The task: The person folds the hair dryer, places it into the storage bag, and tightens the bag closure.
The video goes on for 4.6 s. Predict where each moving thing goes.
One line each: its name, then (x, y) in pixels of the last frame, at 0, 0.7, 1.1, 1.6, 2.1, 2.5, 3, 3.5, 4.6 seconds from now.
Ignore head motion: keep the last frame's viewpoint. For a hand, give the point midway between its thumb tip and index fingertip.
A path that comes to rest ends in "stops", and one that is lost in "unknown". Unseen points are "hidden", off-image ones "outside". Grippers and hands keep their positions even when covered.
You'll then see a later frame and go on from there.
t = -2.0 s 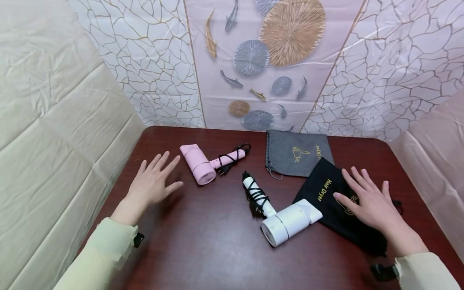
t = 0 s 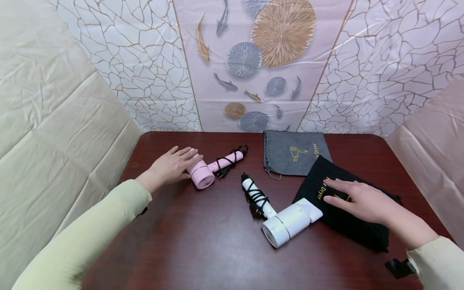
pink hair dryer with black cord: (201, 172) (205, 177) (209, 181) (210, 181) (215, 184) (220, 183) (226, 184) (230, 186) (238, 190)
left hand: (201, 166) (204, 173) (208, 180) (210, 180) (213, 183) (219, 183) (223, 185) (227, 186) (234, 192)

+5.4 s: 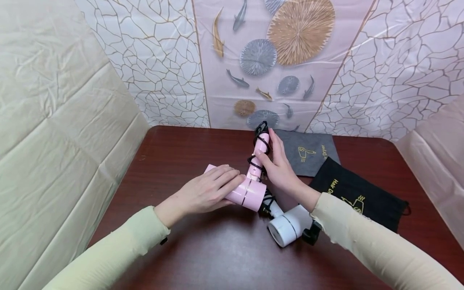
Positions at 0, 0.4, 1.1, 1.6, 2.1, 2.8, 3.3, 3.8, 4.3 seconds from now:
pink hair dryer with black cord: (248, 188) (247, 187) (244, 190) (242, 190) (240, 190) (238, 186) (241, 186) (244, 184) (246, 184)
left hand: (243, 189) (241, 187) (240, 189) (240, 186) (238, 185) (235, 183) (239, 183) (241, 182) (243, 184)
right hand: (268, 139) (268, 137) (266, 138) (264, 137) (262, 138) (256, 132) (255, 130) stops

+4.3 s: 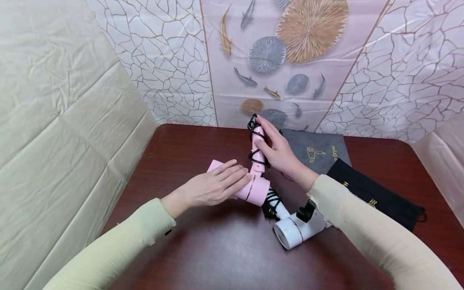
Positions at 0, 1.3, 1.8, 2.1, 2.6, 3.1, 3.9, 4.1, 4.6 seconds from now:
pink hair dryer with black cord: (252, 184) (250, 185) (246, 186) (244, 183) (232, 177) (221, 175) (220, 180) stops
left hand: (249, 184) (249, 187) (246, 187) (244, 182) (235, 179) (226, 179) (224, 185) stops
right hand: (260, 129) (245, 143) (238, 150) (236, 151) (249, 145) (271, 150) unknown

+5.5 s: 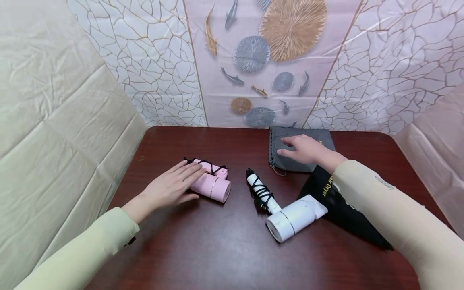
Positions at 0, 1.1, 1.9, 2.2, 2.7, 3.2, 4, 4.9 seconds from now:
gray drawstring storage bag: (300, 151) (302, 149) (301, 150) (297, 152) (283, 156) (274, 154) (268, 153) (263, 157)
right hand: (283, 146) (276, 152) (283, 150) (284, 145) (275, 140) (271, 137) (268, 138) (261, 143)

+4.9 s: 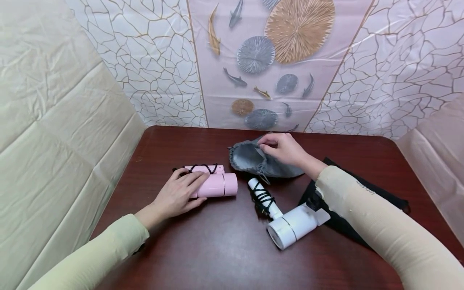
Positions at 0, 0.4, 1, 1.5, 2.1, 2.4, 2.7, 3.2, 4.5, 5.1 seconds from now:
pink hair dryer with black cord: (211, 181) (210, 170) (217, 163) (219, 163) (221, 168) (218, 163) (219, 164) (222, 171) stops
gray drawstring storage bag: (266, 161) (265, 162) (263, 162) (262, 163) (262, 163) (259, 164) (258, 163) (258, 165) (253, 166) (255, 168)
left hand: (212, 185) (211, 175) (220, 168) (221, 168) (223, 171) (221, 166) (222, 166) (225, 176) stops
right hand: (263, 146) (261, 146) (258, 149) (256, 151) (252, 149) (249, 151) (247, 148) (246, 147) (240, 146) (237, 147)

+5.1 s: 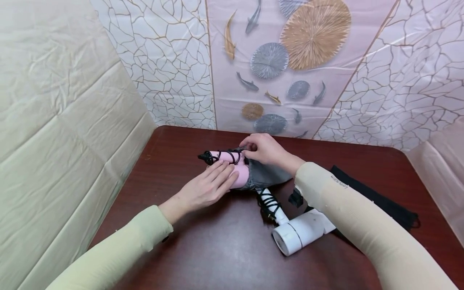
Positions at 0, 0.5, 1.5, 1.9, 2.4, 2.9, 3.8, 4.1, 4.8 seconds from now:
left hand: (237, 178) (236, 184) (235, 188) (236, 187) (235, 176) (236, 167) (238, 163) (239, 163) (238, 169)

